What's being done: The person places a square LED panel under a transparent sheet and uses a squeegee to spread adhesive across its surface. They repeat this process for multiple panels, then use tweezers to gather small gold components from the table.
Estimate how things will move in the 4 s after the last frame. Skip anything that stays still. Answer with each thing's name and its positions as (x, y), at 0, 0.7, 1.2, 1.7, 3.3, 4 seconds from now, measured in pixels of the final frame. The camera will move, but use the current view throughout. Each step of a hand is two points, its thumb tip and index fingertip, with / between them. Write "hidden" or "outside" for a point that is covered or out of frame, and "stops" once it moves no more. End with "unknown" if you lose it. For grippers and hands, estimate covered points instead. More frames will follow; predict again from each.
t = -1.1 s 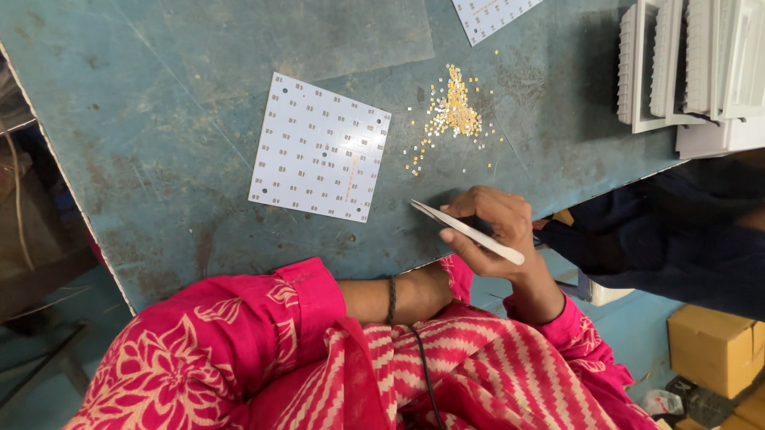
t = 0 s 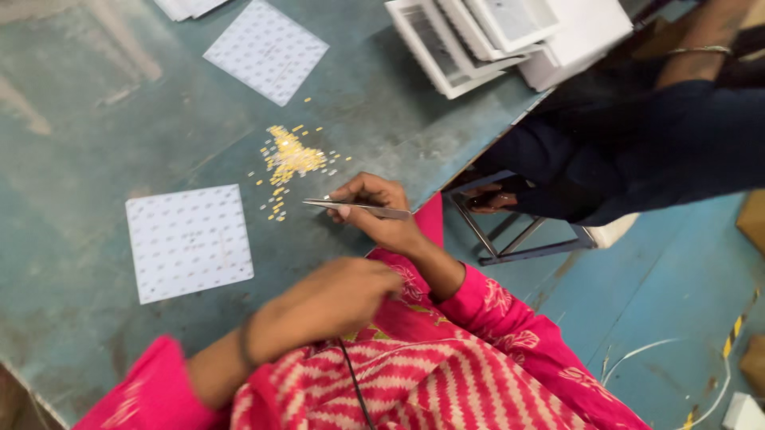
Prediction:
metal tweezers: (357, 208) (418, 184) (432, 162) (455, 239) (369, 221) (247, 137)
crumpled beige and blue rag: hidden outside outside (458, 178) outside (122, 248)
left hand: (375, 300)/(383, 295) outside outside (392, 206)/(417, 133) outside (57, 167)/(65, 169)
right hand: (345, 209)/(340, 200) (401, 172)/(400, 165) (418, 154)/(421, 142) (393, 214)/(420, 180) (351, 224)/(346, 205) (205, 141)/(194, 124)

